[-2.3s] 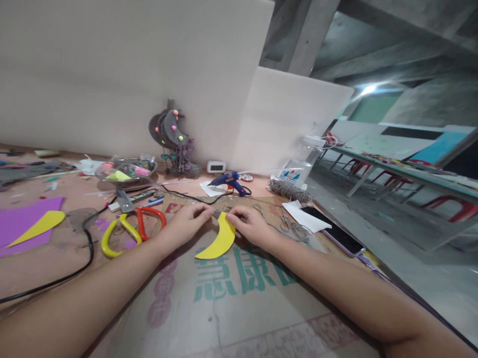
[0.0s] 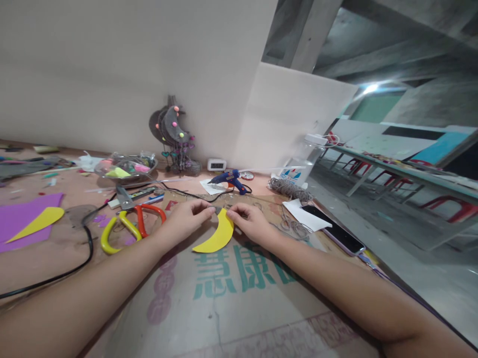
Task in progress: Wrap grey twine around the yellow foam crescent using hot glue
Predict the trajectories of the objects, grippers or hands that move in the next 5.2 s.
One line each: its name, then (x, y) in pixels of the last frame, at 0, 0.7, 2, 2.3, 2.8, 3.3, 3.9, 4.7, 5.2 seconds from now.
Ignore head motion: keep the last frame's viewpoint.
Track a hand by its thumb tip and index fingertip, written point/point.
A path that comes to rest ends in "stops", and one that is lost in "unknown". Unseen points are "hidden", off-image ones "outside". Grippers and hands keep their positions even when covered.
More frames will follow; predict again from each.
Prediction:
small thread snips: hidden hidden hidden (250, 212) (240, 207) (255, 179) (240, 222) (238, 223) (237, 208)
right hand: (228, 213)/(228, 219) (229, 211)/(230, 217) (228, 214)/(228, 220) (251, 188)/(245, 187) (244, 212)/(237, 210) (257, 183)/(252, 187) (227, 223)/(227, 228) (227, 225)/(227, 229) (237, 213)/(230, 204)

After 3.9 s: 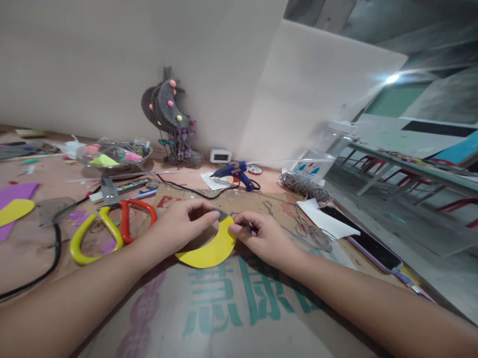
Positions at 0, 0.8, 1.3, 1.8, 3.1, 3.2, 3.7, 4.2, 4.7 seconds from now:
small thread snips: (249, 229) (247, 231) (245, 210) (234, 222) (244, 225) (243, 228) (247, 221) stops
left hand: (218, 217)/(216, 220) (218, 218)/(218, 213) (219, 220)/(219, 217) (220, 222)/(220, 219) (217, 211)/(214, 225) (217, 211)/(213, 226) (220, 220)/(222, 221) (211, 201)/(209, 211) (218, 213)/(221, 214)
right hand: (231, 228)/(231, 234) (231, 230)/(230, 235) (245, 216)/(236, 203) (238, 229)/(227, 219) (230, 233)/(238, 234) (228, 234)/(233, 237) (233, 224)/(237, 234) stops

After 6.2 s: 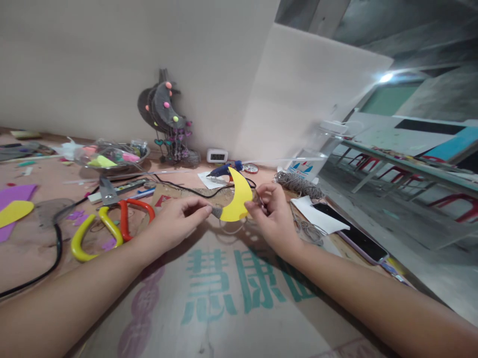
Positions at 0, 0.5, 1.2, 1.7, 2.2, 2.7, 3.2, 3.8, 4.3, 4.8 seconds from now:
small thread snips: (261, 204) (258, 201) (263, 187) (230, 215) (226, 217) (229, 214) (235, 228) stops
left hand: (211, 209)/(212, 213) (213, 211)/(214, 216) (212, 211)/(210, 217) (213, 215)/(211, 222) (214, 218)/(211, 225) (213, 217)/(210, 225) (211, 214)/(209, 221) (212, 207)/(211, 217) (213, 215)/(211, 222) (216, 213)/(218, 209)
right hand: (248, 203)/(257, 195) (244, 199)/(243, 204) (264, 196)/(261, 186) (236, 219)/(229, 211) (234, 221)/(226, 212) (235, 220)/(228, 206) (236, 226)/(226, 210) stops

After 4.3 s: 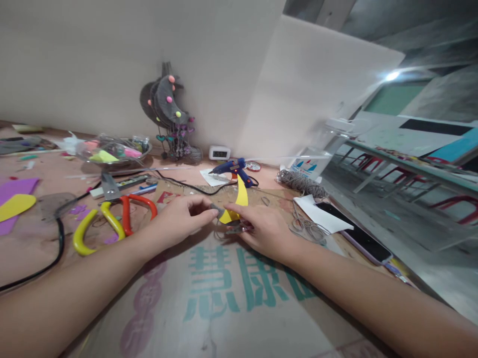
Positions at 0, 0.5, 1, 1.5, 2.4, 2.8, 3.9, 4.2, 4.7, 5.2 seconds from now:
yellow foam crescent with twine-wrapped tip: (241, 198) (241, 198) (235, 199) (223, 238) (221, 239) (222, 239) (220, 233) (220, 227) (215, 212) (223, 236)
small thread snips: (238, 228) (238, 229) (245, 226) (252, 214) (264, 192) (247, 193) (248, 198) (249, 206) stops
blue hot glue gun: (233, 167) (233, 167) (233, 167) (233, 167) (233, 167) (233, 167) (233, 167) (233, 167) (242, 163) (265, 185)
left hand: (216, 212)/(213, 219) (219, 210)/(221, 206) (219, 210)/(216, 213) (217, 205)/(217, 210) (217, 206)/(218, 208) (217, 205)/(215, 209) (214, 203)/(213, 205) (211, 200)/(211, 202) (203, 191)/(206, 191) (218, 202)/(214, 208)
right hand: (235, 225)/(227, 208) (237, 226)/(226, 207) (249, 220)/(231, 208) (235, 214)/(238, 224) (249, 199)/(245, 192) (245, 202)/(239, 190) (247, 197)/(243, 188) (251, 182)/(250, 168) (238, 171)/(242, 176) (249, 197)/(241, 203)

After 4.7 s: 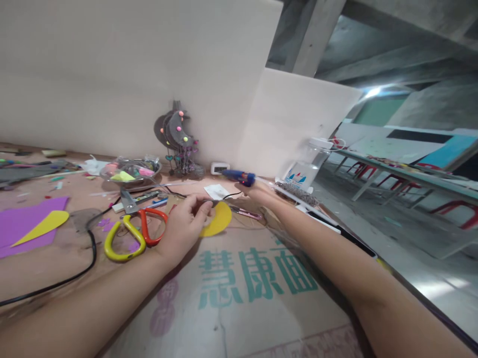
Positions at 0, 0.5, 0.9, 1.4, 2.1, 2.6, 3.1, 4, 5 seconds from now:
yellow foam crescent with twine-wrapped tip: (220, 220) (227, 240) (223, 238) (225, 240) (222, 234) (221, 233) (217, 229) stops
blue hot glue gun: (240, 178) (258, 196) (259, 207) (257, 203) (259, 200) (251, 209) stops
left hand: (210, 203)/(212, 202) (222, 211)/(219, 216) (221, 211)/(217, 217) (224, 215)/(220, 219) (219, 209)/(216, 213) (218, 211)/(216, 212) (214, 207)/(213, 210) (213, 207)/(212, 208) (212, 206)/(211, 207)
right hand: (237, 185)/(241, 189) (247, 206)/(241, 212) (244, 216)/(243, 222) (245, 211)/(238, 205) (248, 207)/(243, 213) (246, 215)/(246, 226) (246, 215)/(250, 228) (244, 217)/(246, 223) (244, 217)/(245, 222)

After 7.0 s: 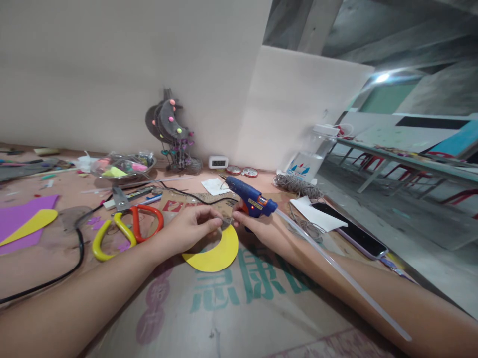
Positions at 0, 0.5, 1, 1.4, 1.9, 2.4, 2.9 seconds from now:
yellow foam crescent with twine-wrapped tip: (223, 254) (224, 240) (237, 192) (227, 200) (219, 187) stops
blue hot glue gun: (250, 197) (268, 186) (266, 187) (252, 199) (244, 206) stops
left hand: (224, 222)/(222, 223) (221, 213)/(222, 210) (215, 202)/(215, 192) (207, 202)/(210, 197) (204, 197)/(201, 197) stops
right hand: (234, 212)/(237, 210) (249, 194)/(251, 194) (253, 194)/(250, 196) (245, 206)/(244, 218) (239, 216)/(240, 221) (235, 218)/(241, 220) (234, 219)/(238, 218)

